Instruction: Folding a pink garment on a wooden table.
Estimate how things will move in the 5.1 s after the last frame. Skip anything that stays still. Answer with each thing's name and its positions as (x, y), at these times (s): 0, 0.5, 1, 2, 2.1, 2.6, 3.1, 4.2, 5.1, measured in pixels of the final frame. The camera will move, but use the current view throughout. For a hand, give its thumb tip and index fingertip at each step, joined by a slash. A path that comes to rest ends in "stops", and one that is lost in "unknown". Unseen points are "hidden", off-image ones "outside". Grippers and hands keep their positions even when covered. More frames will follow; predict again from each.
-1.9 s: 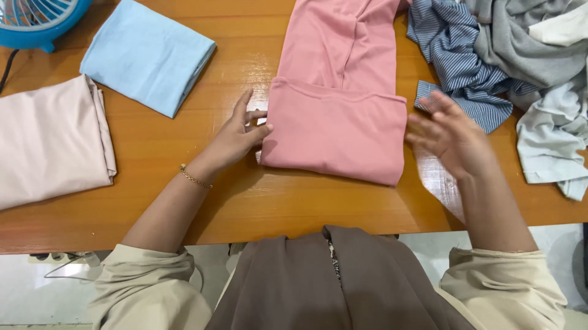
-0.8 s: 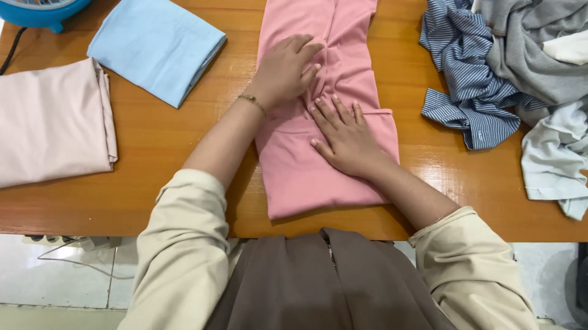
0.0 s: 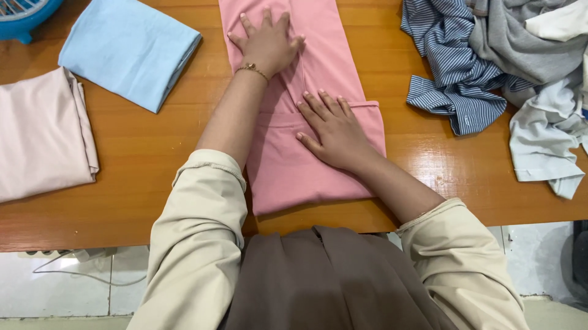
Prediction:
pink garment: (305, 108) (306, 116) (306, 123) (293, 103) (291, 100) (292, 105) (301, 117) (300, 105) (300, 89)
right hand: (300, 135)/(300, 100) (334, 117)/(333, 91) (341, 125)/(336, 101) (343, 108)/(339, 85) (341, 101)/(337, 80) (333, 109)/(332, 83) (346, 101)/(348, 82) (320, 138)/(331, 94) (323, 135)/(329, 96)

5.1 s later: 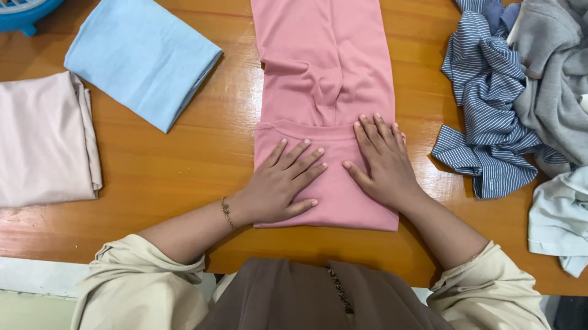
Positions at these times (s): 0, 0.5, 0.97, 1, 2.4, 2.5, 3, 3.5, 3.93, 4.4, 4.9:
pink garment: (327, 115) (326, 120) (326, 116) (326, 116) (324, 114) (328, 111) (331, 110) (327, 88) (341, 86) (348, 87) (337, 94)
left hand: (314, 204)/(323, 165) (315, 209)/(325, 168) (315, 204)/(324, 165) (315, 204)/(324, 165) (300, 185)/(299, 144) (300, 183)/(296, 140) (307, 187)/(307, 144) (276, 171)/(278, 159) (263, 150)/(275, 141) (256, 146)/(267, 136) (251, 179)/(255, 169)
right hand: (345, 165)/(357, 124) (346, 168)/(357, 125) (345, 167)/(356, 125) (345, 167)/(356, 124) (360, 154)/(378, 119) (364, 151)/(388, 115) (348, 163)/(360, 122) (365, 179)/(363, 160) (383, 165)/(378, 152) (370, 166)/(363, 150) (387, 177)/(378, 163)

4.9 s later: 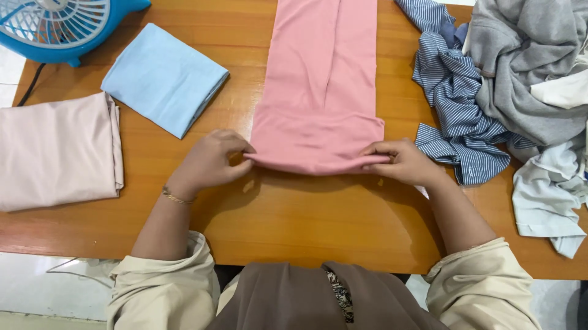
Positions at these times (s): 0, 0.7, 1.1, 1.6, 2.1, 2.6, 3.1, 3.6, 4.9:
pink garment: (320, 92) (316, 110) (318, 105) (318, 105) (316, 102) (316, 103) (315, 103) (320, 107) (318, 102)
left hand: (249, 162)/(252, 154) (245, 119)/(261, 112) (265, 142)/(259, 107) (271, 159)/(264, 118) (262, 146)/(246, 104) (263, 144)/(255, 110) (273, 151)/(265, 116) (257, 151)/(257, 115) (287, 106)/(275, 78)
right hand: (371, 167)/(363, 155) (398, 118)/(377, 102) (372, 131)/(378, 94) (368, 148)/(379, 110) (375, 133)/(401, 92) (369, 133)/(385, 99) (366, 136)/(385, 100) (369, 140)/(382, 105) (344, 117)/(360, 88)

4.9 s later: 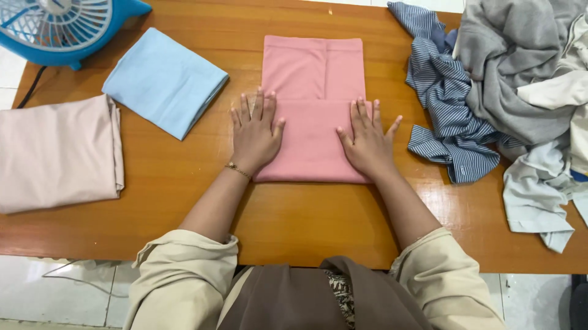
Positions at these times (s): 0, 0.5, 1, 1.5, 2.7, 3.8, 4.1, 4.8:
pink garment: (313, 114) (314, 100) (318, 105) (318, 100) (319, 97) (322, 106) (321, 105) (323, 114)
left hand: (283, 118)/(270, 91) (316, 143)/(311, 108) (298, 128)/(286, 95) (312, 141)/(305, 108) (292, 130)/(288, 102) (324, 166)/(320, 130) (322, 160)/(317, 127) (318, 150)/(307, 118)
right hand: (339, 127)/(356, 99) (320, 133)/(330, 100) (346, 124)/(359, 98) (323, 136)/(332, 104) (344, 120)/(357, 93) (330, 135)/(344, 101) (322, 136)/(332, 107) (323, 141)/(333, 111)

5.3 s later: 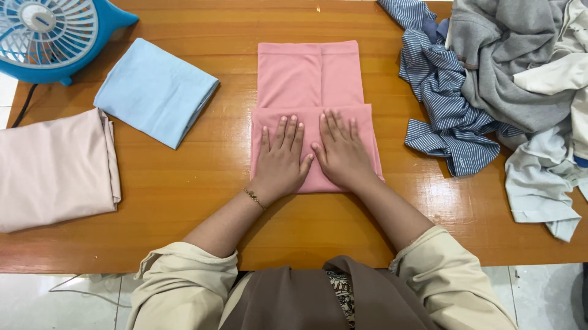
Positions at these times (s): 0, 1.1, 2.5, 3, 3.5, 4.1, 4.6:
pink garment: (312, 119) (314, 120) (312, 120) (311, 115) (310, 167) (305, 159) (289, 145)
left hand: (311, 155)/(299, 124) (313, 157)/(304, 125) (288, 191)/(281, 179) (258, 185)/(261, 171) (231, 207)/(241, 186) (255, 162)/(233, 162) (234, 156)/(217, 136)
right hand: (316, 142)/(333, 108) (313, 146)/(324, 114) (325, 192)/(328, 175) (364, 185)/(359, 172) (412, 194)/(407, 178) (366, 138)/(378, 140) (339, 152)/(347, 124)

